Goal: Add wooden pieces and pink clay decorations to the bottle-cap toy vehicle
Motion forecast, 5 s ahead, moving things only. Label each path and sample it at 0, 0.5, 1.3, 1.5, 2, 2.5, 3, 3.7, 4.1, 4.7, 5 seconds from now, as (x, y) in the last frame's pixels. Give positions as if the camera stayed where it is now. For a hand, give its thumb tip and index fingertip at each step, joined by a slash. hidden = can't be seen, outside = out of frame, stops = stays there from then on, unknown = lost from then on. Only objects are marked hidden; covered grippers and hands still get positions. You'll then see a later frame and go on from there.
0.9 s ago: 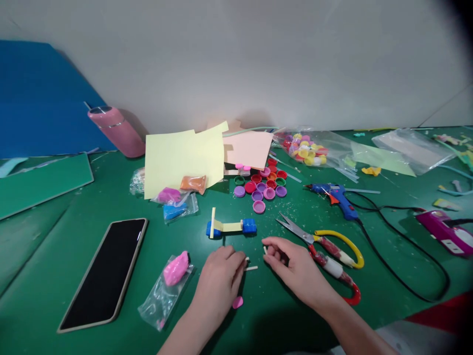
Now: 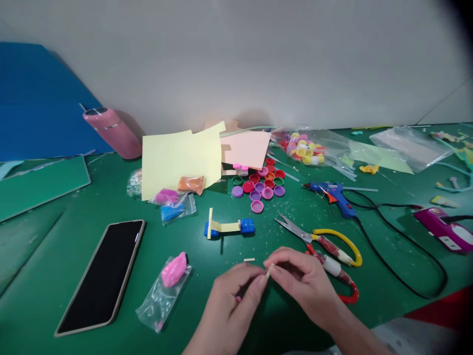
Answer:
scissors with red and yellow handles: (318, 246) (318, 246) (318, 246) (318, 246) (318, 246) (318, 246) (318, 246) (318, 247) (320, 254) (304, 287) (303, 287)
short wooden stick: (249, 259) (249, 260) (249, 251) (254, 250) (252, 257) (255, 260) (255, 259) (251, 257) (252, 258) (256, 267) (258, 270)
thin wooden stick: (271, 268) (249, 273) (249, 273) (249, 273) hidden hidden hidden hidden hidden hidden hidden
pale wooden stick: (267, 275) (238, 253) (234, 248) (241, 248) (252, 263) (253, 262) (254, 261) (249, 257) (249, 258) (255, 267) (256, 270)
left hand: (263, 276)/(271, 288) (240, 258)/(242, 259) (238, 253)/(241, 256) (245, 252)/(249, 259) (255, 262)/(261, 271) (259, 264)/(263, 268) (261, 265)/(263, 269) (252, 258)/(253, 268) (253, 259)/(253, 268) (259, 273)/(261, 274) (259, 276)/(265, 289)
right hand: (270, 269)/(264, 270) (256, 260)/(252, 260) (254, 253)/(247, 253) (253, 248)/(249, 247) (253, 257)/(252, 260) (256, 265)/(253, 262) (255, 261)/(254, 265) (332, 269)/(323, 240) (334, 279)/(321, 248) (324, 333)/(298, 271) (325, 331)/(295, 265)

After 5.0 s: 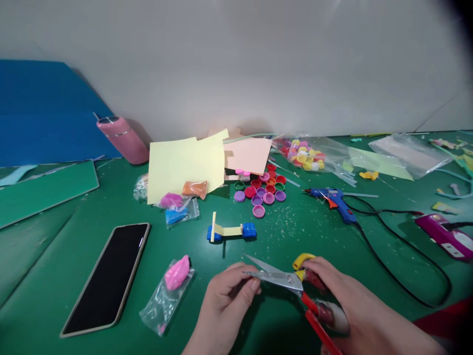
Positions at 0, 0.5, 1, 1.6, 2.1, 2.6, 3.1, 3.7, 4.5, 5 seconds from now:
scissors with red and yellow handles: (304, 290) (306, 295) (306, 290) (321, 256) (327, 257) stops
short wooden stick: (260, 272) (262, 277) (265, 282) (258, 266) (266, 264) (267, 267) stops
pale wooden stick: (258, 272) (260, 276) (263, 281) (256, 265) (263, 263) (264, 266) stops
left hand: (261, 278)/(267, 291) (260, 283)/(269, 298) (263, 279)/(265, 304) (259, 269)/(259, 282) (265, 266)/(267, 273) (265, 267)/(268, 277) (266, 270)/(268, 279) (272, 274)/(273, 280) (273, 276)/(275, 281) (272, 278)/(276, 284)
right hand: (326, 335)/(296, 269) (314, 328)/(310, 310) (308, 309)/(313, 306) (329, 275)/(331, 253) (267, 281)/(263, 257) (270, 280)/(264, 259) (272, 278)/(264, 261) (276, 275)/(270, 266) (270, 271)/(269, 273) (270, 272)/(268, 274)

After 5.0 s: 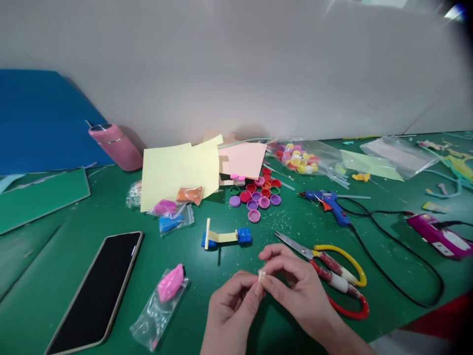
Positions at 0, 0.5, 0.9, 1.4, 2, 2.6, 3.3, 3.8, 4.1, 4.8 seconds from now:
scissors with red and yellow handles: (320, 261) (320, 261) (320, 261) (320, 261) (320, 261) (320, 261) (319, 261) (322, 274) (301, 296) (289, 297)
short wooden stick: (262, 276) (261, 276) (264, 273) (264, 270) (263, 270) (267, 261) (258, 264) stops
pale wooden stick: (260, 276) (259, 278) (261, 276) (262, 271) (261, 269) (252, 267) (235, 263) (237, 262) (235, 261) (252, 276)
left hand: (266, 285)/(270, 292) (265, 280)/(266, 290) (259, 272)/(268, 287) (265, 275)/(270, 282) (263, 275)/(270, 284) (255, 277)/(259, 280) (239, 272)/(242, 270) (240, 270)/(246, 272) (236, 271)/(246, 279) (243, 289)/(258, 288)
right hand: (264, 279)/(262, 281) (262, 274)/(263, 282) (261, 260)/(268, 275) (262, 257)/(267, 274) (261, 256)/(267, 274) (265, 253)/(267, 263) (340, 286)/(325, 258) (337, 301)/(321, 269) (311, 321)/(295, 271) (304, 334)/(287, 273)

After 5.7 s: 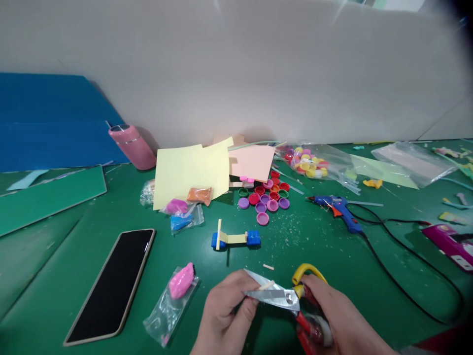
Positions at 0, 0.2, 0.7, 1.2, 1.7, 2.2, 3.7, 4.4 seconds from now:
scissors with red and yellow handles: (300, 305) (303, 310) (302, 317) (301, 313) (299, 310) (300, 311) (298, 313) (302, 315)
pale wooden stick: (267, 286) (272, 298) (271, 300) (275, 297) (273, 286) (273, 284) (270, 282) (275, 293)
left hand: (258, 296)/(275, 300) (268, 304)/(275, 330) (267, 309)/(273, 328) (268, 304)/(268, 318) (267, 294)/(266, 318) (266, 295)/(273, 311) (266, 292)/(270, 303) (267, 295)/(257, 324)
right hand: (310, 329)/(295, 294) (311, 334)/(295, 292) (307, 346)/(295, 309) unknown

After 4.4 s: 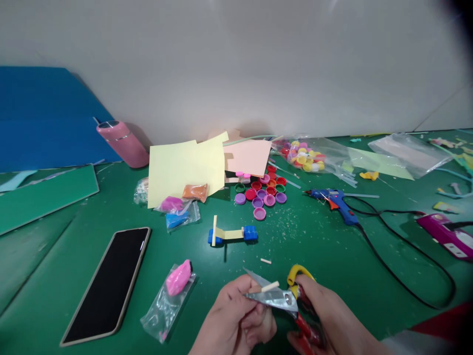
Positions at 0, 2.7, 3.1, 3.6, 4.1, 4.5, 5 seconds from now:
scissors with red and yellow handles: (297, 308) (295, 308) (298, 306) (315, 277) (312, 251) stops
left hand: (261, 290)/(252, 319) (259, 293)/(254, 315) (262, 285)/(260, 316) (259, 286)/(261, 310) (256, 277)/(256, 300) (266, 281)/(262, 313) (206, 205)/(204, 209)
right hand: (298, 333)/(293, 305) (293, 326)/(289, 305) (289, 326)/(292, 312) (302, 289)/(308, 279) (318, 262)/(319, 245) (268, 292)/(256, 288) (275, 275)/(272, 280)

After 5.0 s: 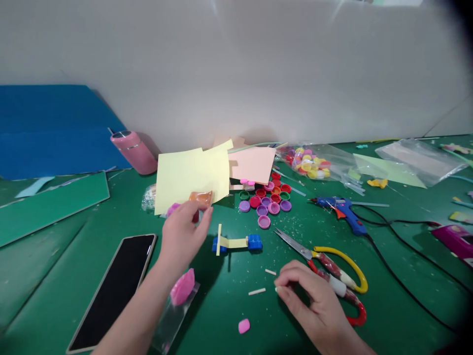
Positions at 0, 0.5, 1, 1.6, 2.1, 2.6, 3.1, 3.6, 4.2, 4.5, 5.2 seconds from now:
thin wooden stick: (256, 292) (256, 292) (256, 292) (256, 292) (256, 292) (256, 292) (256, 292) (256, 292) (261, 280) (264, 274) (263, 295)
pale wooden stick: hidden hidden hidden hidden hidden hidden hidden (249, 284) (239, 277) (241, 277) (243, 273)
left hand: (212, 214)/(210, 217) (201, 193)/(198, 201) (191, 190)/(189, 195) (199, 203)/(199, 207) (212, 205)/(217, 208) (212, 204)/(212, 210) unknown
right hand: (281, 288)/(278, 293) (281, 285)/(277, 290) (279, 287)/(277, 295) (279, 288)/(277, 295) (278, 287)/(276, 294) (278, 285)/(271, 286) (296, 308)/(296, 323) unknown

